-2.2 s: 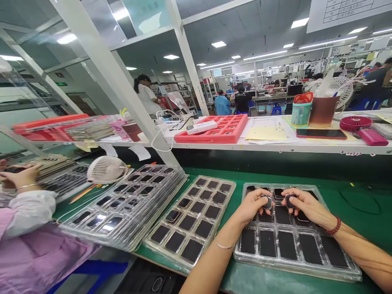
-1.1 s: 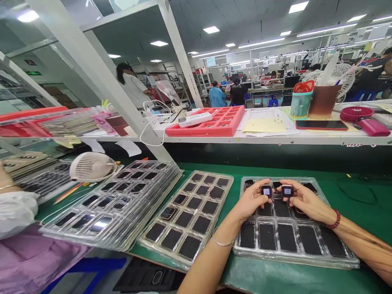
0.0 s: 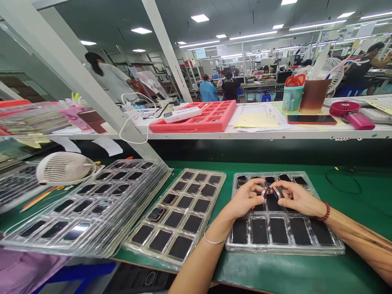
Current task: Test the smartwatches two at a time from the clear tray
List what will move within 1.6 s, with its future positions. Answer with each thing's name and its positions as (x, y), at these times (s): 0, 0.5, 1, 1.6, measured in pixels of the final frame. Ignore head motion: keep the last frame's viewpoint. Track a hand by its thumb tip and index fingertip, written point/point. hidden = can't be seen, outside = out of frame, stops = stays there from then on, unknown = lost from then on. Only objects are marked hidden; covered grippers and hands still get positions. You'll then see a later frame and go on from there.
left hand: (268, 200)/(265, 183) (267, 199)/(266, 184) (265, 192)/(266, 183) (262, 193)/(263, 182)

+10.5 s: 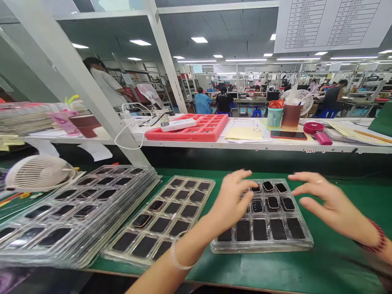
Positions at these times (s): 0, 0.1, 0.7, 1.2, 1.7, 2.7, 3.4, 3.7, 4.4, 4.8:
smartwatch with metal rim: (273, 203) (273, 203) (266, 195) (248, 190) (248, 193) stops
smartwatch with metal rim: (288, 204) (288, 204) (283, 194) (261, 189) (259, 194) stops
left hand: (250, 192)/(255, 186) (262, 202)/(268, 200) (266, 198)/(267, 193) (249, 190)/(251, 182) (248, 192)/(250, 188) (251, 193)/(255, 193) (252, 199)/(256, 194) (252, 200)/(256, 195) (252, 199)/(256, 195) (249, 203)/(253, 193)

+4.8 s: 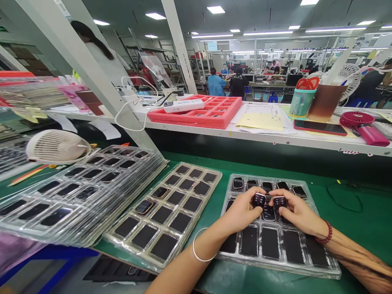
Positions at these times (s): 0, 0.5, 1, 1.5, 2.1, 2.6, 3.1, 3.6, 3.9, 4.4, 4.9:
left hand: (261, 209)/(266, 197) (260, 206)/(266, 195) (263, 201)/(267, 192) (259, 207)/(266, 190) stops

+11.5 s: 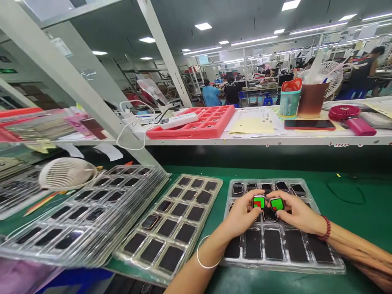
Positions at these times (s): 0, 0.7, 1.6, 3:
smartwatch with metal rim: (259, 203) (258, 204) (258, 201) (250, 188)
smartwatch with metal rim: (277, 204) (279, 207) (276, 203) (281, 187)
left hand: (261, 210)/(265, 193) (261, 208)/(265, 195) (259, 210)/(263, 191) (245, 184)/(255, 186)
right hand: (279, 213)/(266, 198) (278, 214)/(268, 203) (279, 213)/(266, 196) (286, 182)/(272, 188)

